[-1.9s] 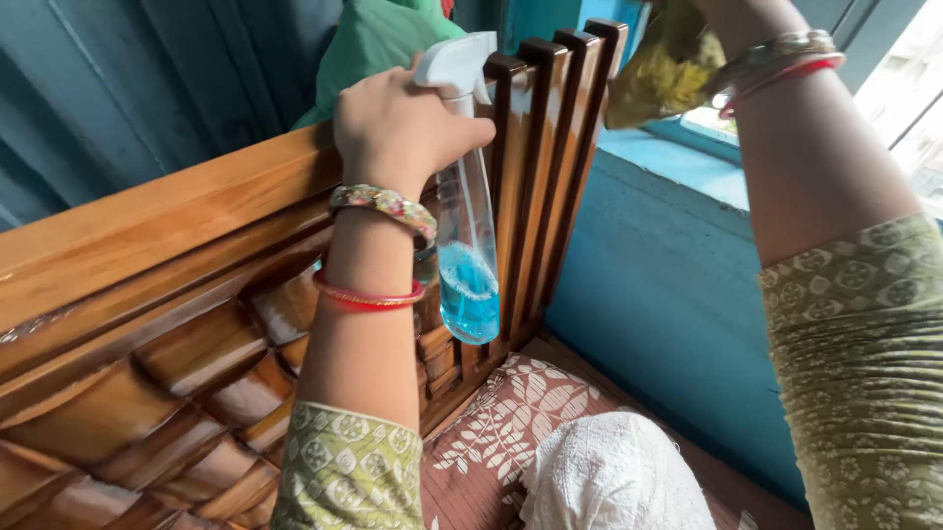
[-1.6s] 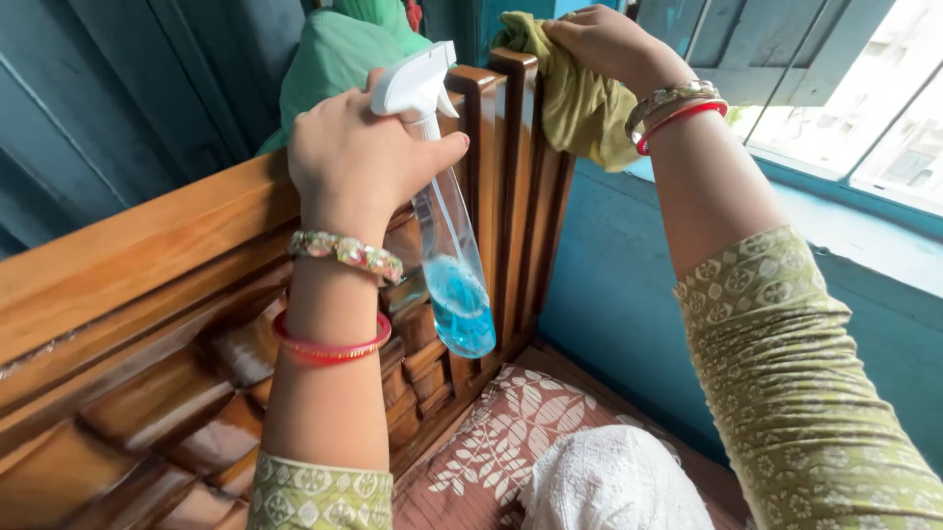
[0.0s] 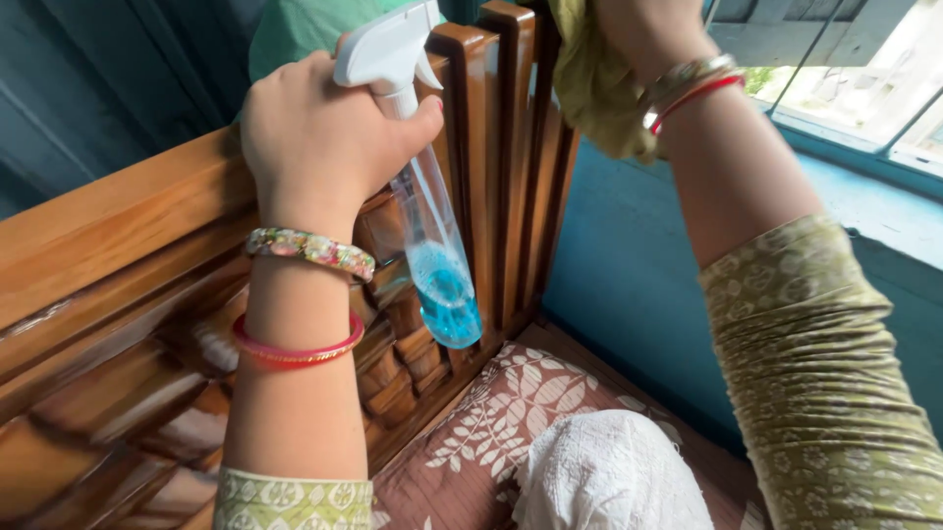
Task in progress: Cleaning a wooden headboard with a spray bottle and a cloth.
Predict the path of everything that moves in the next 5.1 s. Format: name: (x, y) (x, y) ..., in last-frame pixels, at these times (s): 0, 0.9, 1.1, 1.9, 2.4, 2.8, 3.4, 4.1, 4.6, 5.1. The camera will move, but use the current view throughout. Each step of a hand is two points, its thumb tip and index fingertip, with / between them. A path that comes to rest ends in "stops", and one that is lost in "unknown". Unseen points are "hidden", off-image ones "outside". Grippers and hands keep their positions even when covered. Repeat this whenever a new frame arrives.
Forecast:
olive green cloth: (597, 85) (576, 92) (570, 94) (580, 97) (563, 123) (542, 191) (536, 242) (546, 224) (559, 181) (544, 275)
left hand: (431, 95)/(367, 91) (435, 95)/(375, 88) (437, 95)/(372, 85) (426, 103)/(362, 87) (423, 99)/(359, 107) (420, 96)/(352, 113) (418, 96)/(359, 104) stops

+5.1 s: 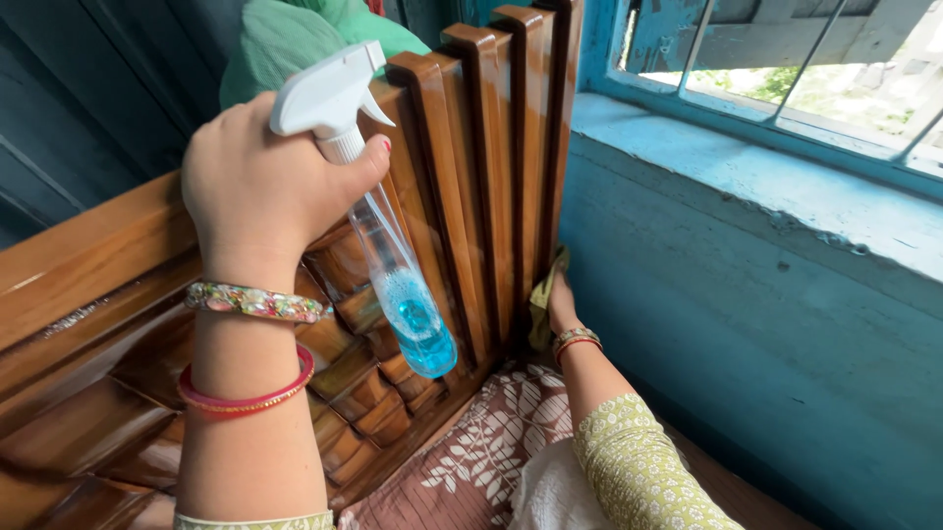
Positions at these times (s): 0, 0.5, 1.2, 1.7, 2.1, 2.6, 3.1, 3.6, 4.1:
olive green cloth: (545, 291) (546, 291) (540, 273) (540, 328) (527, 280) (554, 217) (551, 262) (550, 292) (550, 309)
left hand: (382, 136)/(316, 139) (381, 148)/(321, 147) (373, 149)/(312, 146) (385, 157)/(324, 137) (387, 151)/(328, 123) (386, 148)/(323, 132) (389, 151)/(327, 134) (394, 146)/(331, 126) (391, 151)/(328, 136)
right hand: (564, 260)/(551, 263) (561, 233)/(543, 245) (558, 236)/(541, 248) (561, 292)/(545, 297) (557, 233)/(543, 234) (528, 220)/(539, 207) (526, 265)/(549, 256) (533, 279)/(534, 296) (543, 279)/(528, 288)

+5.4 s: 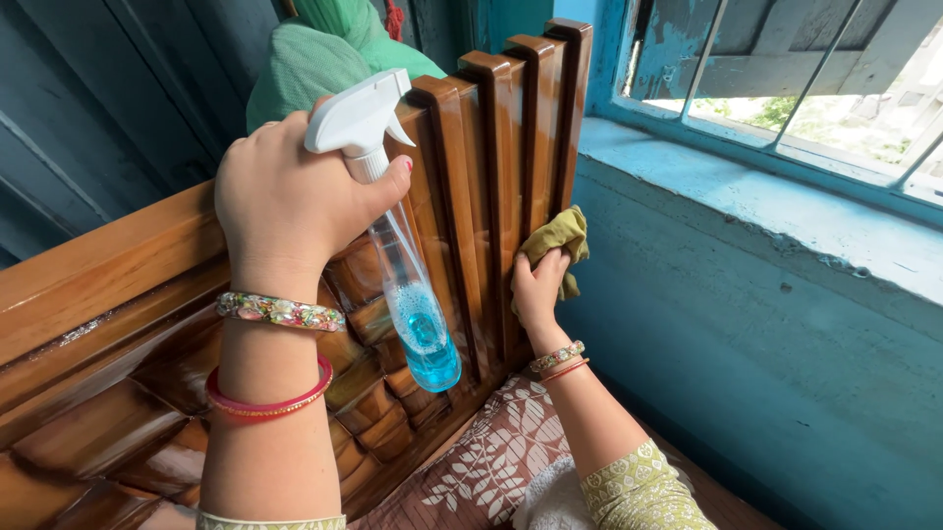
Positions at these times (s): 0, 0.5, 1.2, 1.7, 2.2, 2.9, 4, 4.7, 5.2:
clear spray bottle with white trigger: (393, 238) (390, 242) (391, 241) (389, 247) (388, 246) (383, 247) stops
olive green cloth: (558, 240) (554, 222) (550, 206) (528, 268) (525, 273) (517, 263) (522, 366) (517, 294) (524, 334)
left hand: (405, 157)/(346, 133) (403, 158)/(342, 133) (404, 161)/(342, 133) (401, 163)/(338, 134) (401, 161)/(339, 135) (396, 162)/(336, 136) (388, 168)/(328, 133) (390, 165)/(328, 140) (390, 164)/(329, 142)
right hand: (520, 253)/(545, 236) (523, 254)/(547, 217) (515, 249)/(518, 209) (512, 288)/(521, 264) (514, 286)/(524, 269) (511, 256)/(528, 247) (513, 328)/(514, 329) (510, 283)/(522, 277) (517, 308)/(522, 307)

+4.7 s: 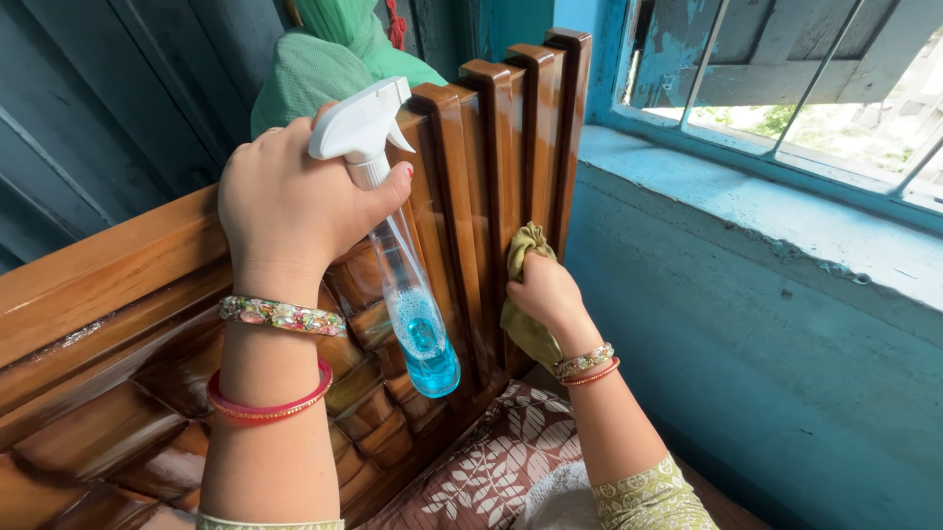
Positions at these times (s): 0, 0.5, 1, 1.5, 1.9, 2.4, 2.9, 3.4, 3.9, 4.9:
olive green cloth: (523, 294) (530, 336) (533, 364) (529, 378) (522, 334) (525, 254) (529, 236) (537, 236) (542, 258) (553, 237)
left hand: (406, 164)/(347, 141) (406, 163)/(349, 142) (407, 166)/(346, 137) (403, 167)/(344, 140) (400, 162)/(336, 145) (397, 168)/(341, 141) (405, 171)/(336, 167) (409, 173)/(340, 168) (408, 165)/(344, 146) (413, 175)/(350, 151)
right hand: (516, 284)/(528, 278) (523, 310)/(528, 309) (520, 339)/(522, 335) (518, 345)/(521, 347) (514, 304)/(524, 306) (507, 254)/(517, 244) (509, 273)/(498, 255) (501, 270)/(493, 248) (496, 276)/(497, 277) (517, 271)/(515, 255)

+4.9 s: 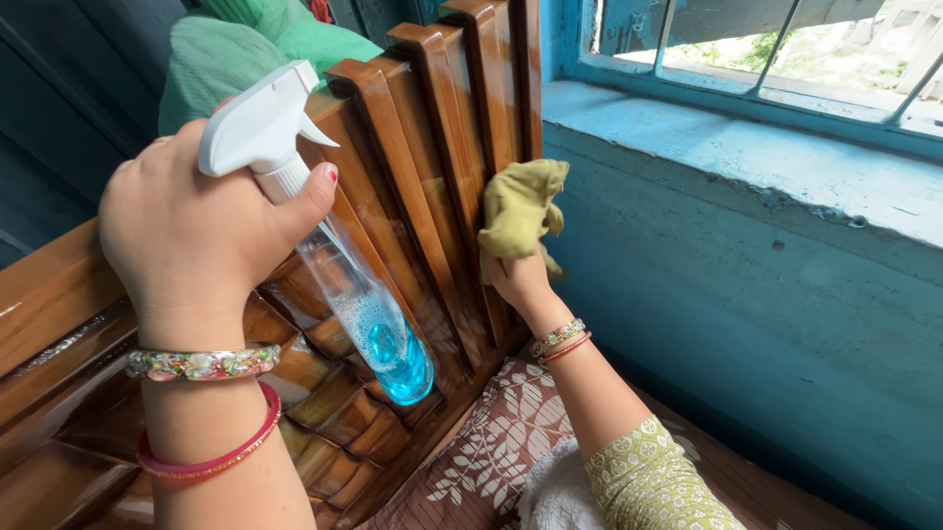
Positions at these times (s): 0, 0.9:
olive green cloth: (520, 211) (459, 16)
right hand: (485, 250)/(482, 234) (422, 33)/(430, 19)

